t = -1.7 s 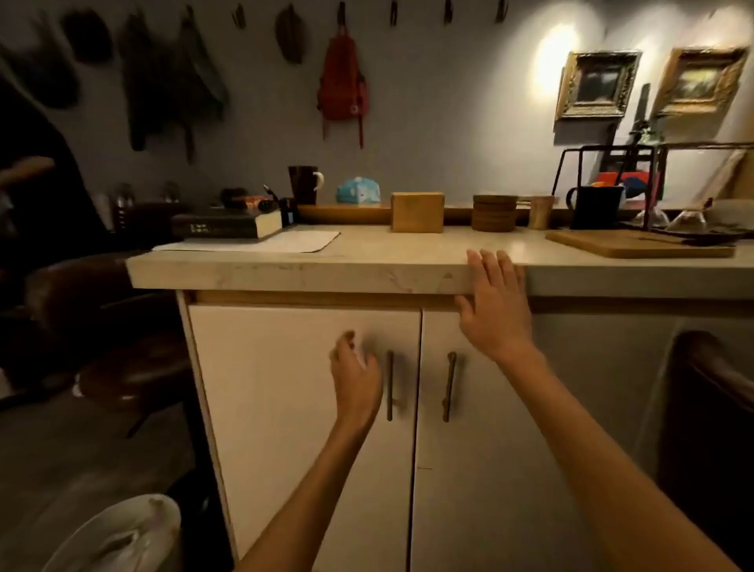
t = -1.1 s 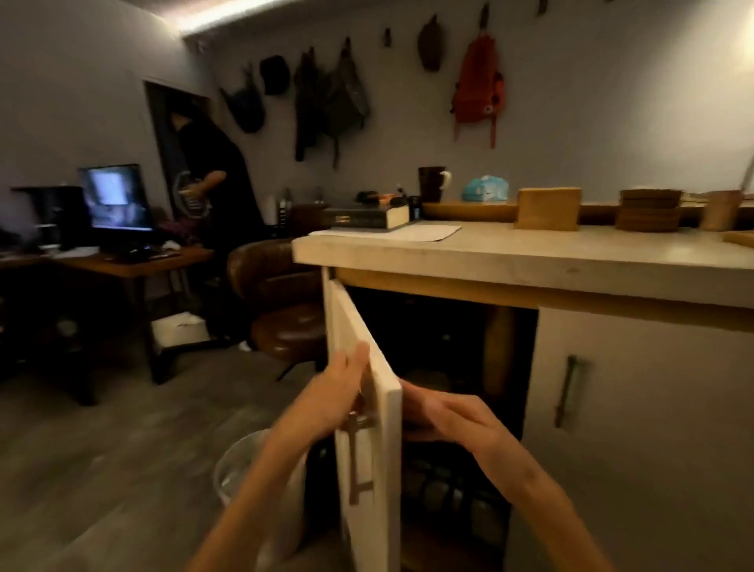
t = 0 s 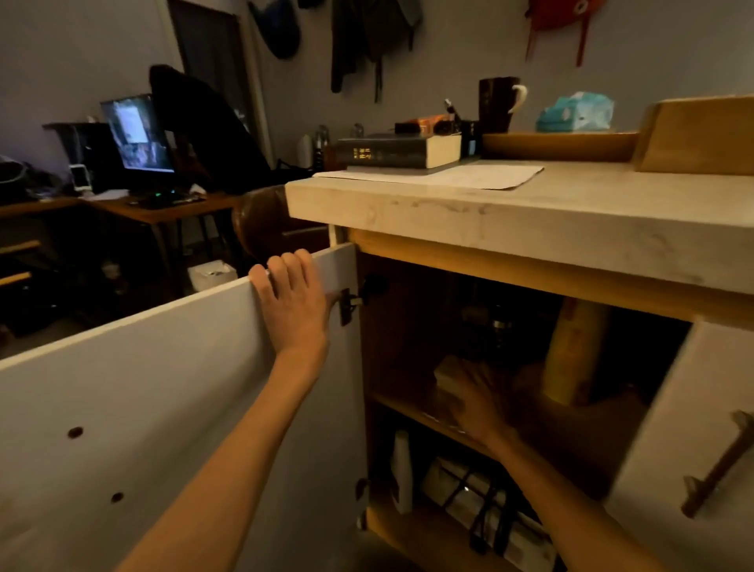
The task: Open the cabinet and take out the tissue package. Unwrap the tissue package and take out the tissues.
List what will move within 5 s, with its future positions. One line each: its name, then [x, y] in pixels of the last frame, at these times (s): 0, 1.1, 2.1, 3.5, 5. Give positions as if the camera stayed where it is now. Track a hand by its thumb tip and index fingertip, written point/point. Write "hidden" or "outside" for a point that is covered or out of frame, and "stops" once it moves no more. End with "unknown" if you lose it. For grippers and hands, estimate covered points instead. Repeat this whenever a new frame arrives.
white cabinet door with bar handle: [194, 430] [251, 487] [467, 463] [490, 348] hidden
clear plastic wrapper bag: [457, 399] [399, 418] outside outside outside
stack of white tissues: [454, 375] [402, 422] outside outside outside
left hand: [316, 296]/[288, 260] [261, 345]/[271, 289] [548, 371]/[572, 290] [573, 200]/[569, 197] [707, 50]/[636, 138]
right hand: [444, 398]/[449, 361] [410, 421]/[409, 373] outside outside outside

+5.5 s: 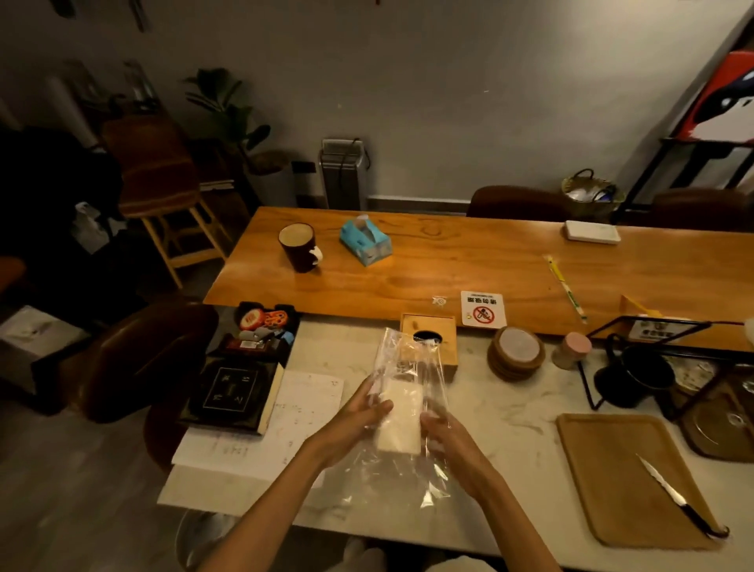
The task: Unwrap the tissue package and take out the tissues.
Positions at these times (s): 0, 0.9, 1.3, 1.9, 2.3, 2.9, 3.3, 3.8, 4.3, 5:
clear plastic wrapper bag: [401, 422] [384, 409] [402, 416] [422, 357] [415, 348] [399, 378] [374, 318] [384, 253] [388, 241] [375, 265]
stack of white tissues: [401, 415] [369, 404] [371, 430] [434, 375] [411, 379] [387, 363] [366, 350] [394, 322] [373, 301] [360, 335]
left hand: [393, 403]/[384, 371] [361, 389]/[370, 377] [398, 355]/[409, 336] [381, 313]/[386, 318] [360, 288]/[371, 293] [412, 353]/[413, 362] [331, 265]/[319, 213] [338, 183]/[365, 189] [345, 163]/[375, 194] [351, 198]/[375, 198]
right hand: [421, 412]/[417, 401] [381, 385]/[363, 376] [419, 358]/[401, 354] [454, 324]/[454, 319] [484, 316]/[475, 314] [399, 308]/[387, 267] [376, 272]/[323, 246] [365, 143]/[343, 135] [351, 179]/[342, 163] [370, 141]/[367, 147]

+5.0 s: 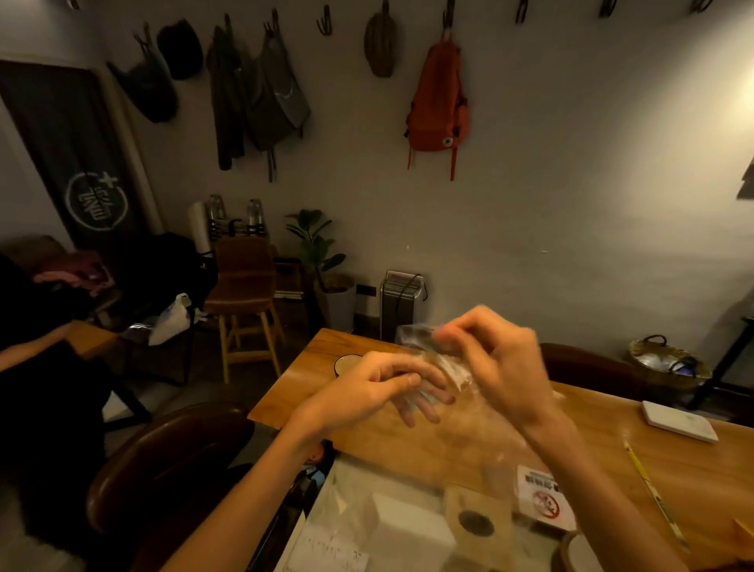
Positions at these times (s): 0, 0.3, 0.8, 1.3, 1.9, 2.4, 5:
clear plastic wrapper bag: [436, 448] [435, 402] [443, 391] [487, 423] [481, 402] [448, 562] outside
stack of white tissues: [410, 533] [419, 473] [459, 456] [504, 512] [490, 484] outside outside
left hand: [420, 372]/[443, 374] [409, 339]/[430, 342] [427, 340]/[433, 297] [468, 303]/[467, 297] [490, 310]/[490, 302] [458, 478]/[440, 482] [369, 449]/[380, 462]
right hand: [446, 328]/[442, 331] [525, 342]/[573, 276] [465, 349]/[457, 337] [528, 381]/[521, 368] [517, 390]/[509, 375] [561, 566]/[564, 533] outside

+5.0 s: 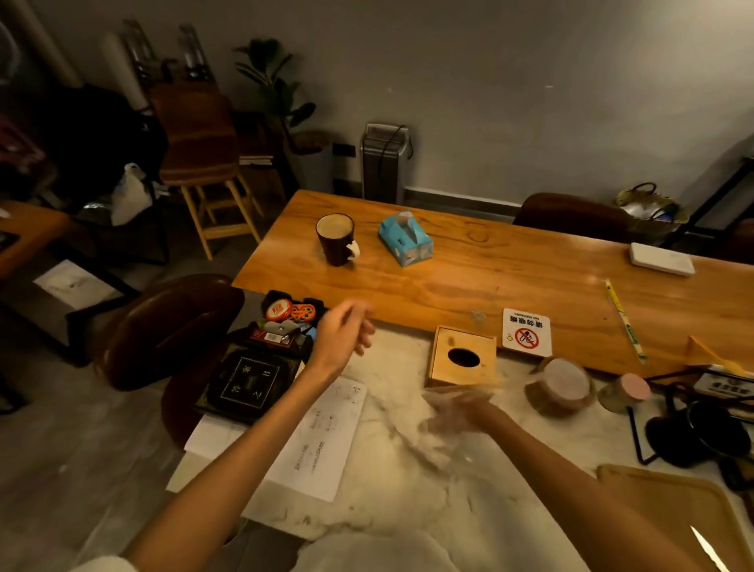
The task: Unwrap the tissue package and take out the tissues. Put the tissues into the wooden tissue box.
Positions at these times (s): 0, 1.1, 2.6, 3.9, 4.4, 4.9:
clear plastic wrapper bag: [454, 413] [338, 371] [307, 361] stops
stack of white tissues: [445, 415] [512, 468] [506, 468] [506, 468] [506, 468] [507, 485]
wooden tissue box with hinged lid: [463, 362] [463, 362] [461, 364] [419, 441] [426, 441] [422, 436]
left hand: [361, 302]/[373, 313] [255, 397]/[249, 384] [440, 335]/[449, 345] [386, 441]/[387, 409] [402, 445]/[405, 410] [505, 495]/[477, 485]
right hand: [423, 429]/[431, 421] [514, 453]/[528, 444] [497, 347]/[476, 353] [440, 483]/[442, 447] [471, 384]/[472, 374] [505, 469]/[500, 449]

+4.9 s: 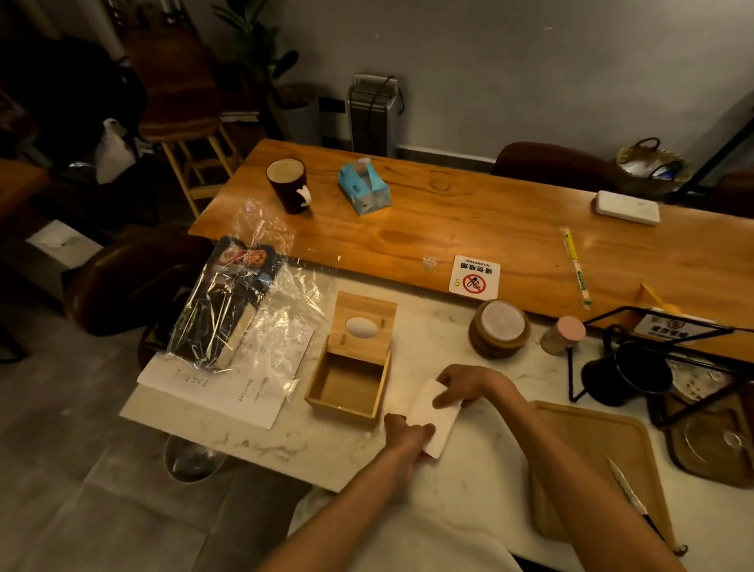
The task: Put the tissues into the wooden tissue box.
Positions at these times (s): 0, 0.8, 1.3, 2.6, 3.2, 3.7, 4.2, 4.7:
stack of white tissues: [432, 416] [475, 442] [478, 443] [349, 356] [329, 383] stops
left hand: [430, 425]/[408, 417] [453, 459]/[455, 417] [460, 464]/[451, 406] [313, 365]/[334, 338] [310, 368]/[334, 341] [314, 367]/[336, 340] stops
right hand: [433, 403]/[436, 387] [495, 464]/[509, 426] [481, 458]/[517, 424] [357, 362]/[368, 329] [340, 386]/[333, 360] [327, 395]/[340, 356] [346, 403]/[346, 371] [332, 392]/[336, 364]

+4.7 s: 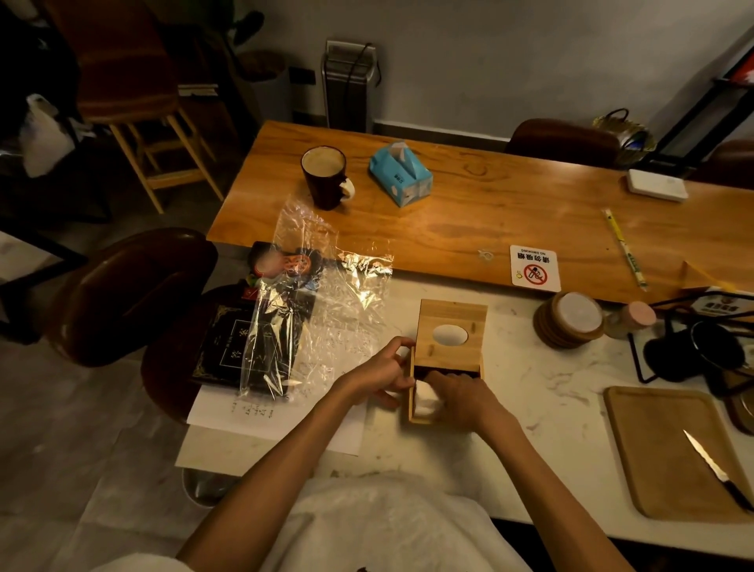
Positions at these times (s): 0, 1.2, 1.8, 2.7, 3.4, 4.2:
stack of white tissues: [430, 399] [425, 401] [441, 405] [442, 402] [444, 402] [460, 405]
left hand: [408, 381]/[416, 348] [410, 381]/[420, 349] [427, 395]/[431, 371] [414, 403]/[417, 385] [420, 404]/[427, 373] [434, 386]/[414, 357]
right hand: [429, 408]/[420, 376] [430, 408]/[413, 372] [467, 410]/[471, 391] [465, 408]/[466, 382] [452, 406]/[470, 383] [500, 395]/[504, 365]

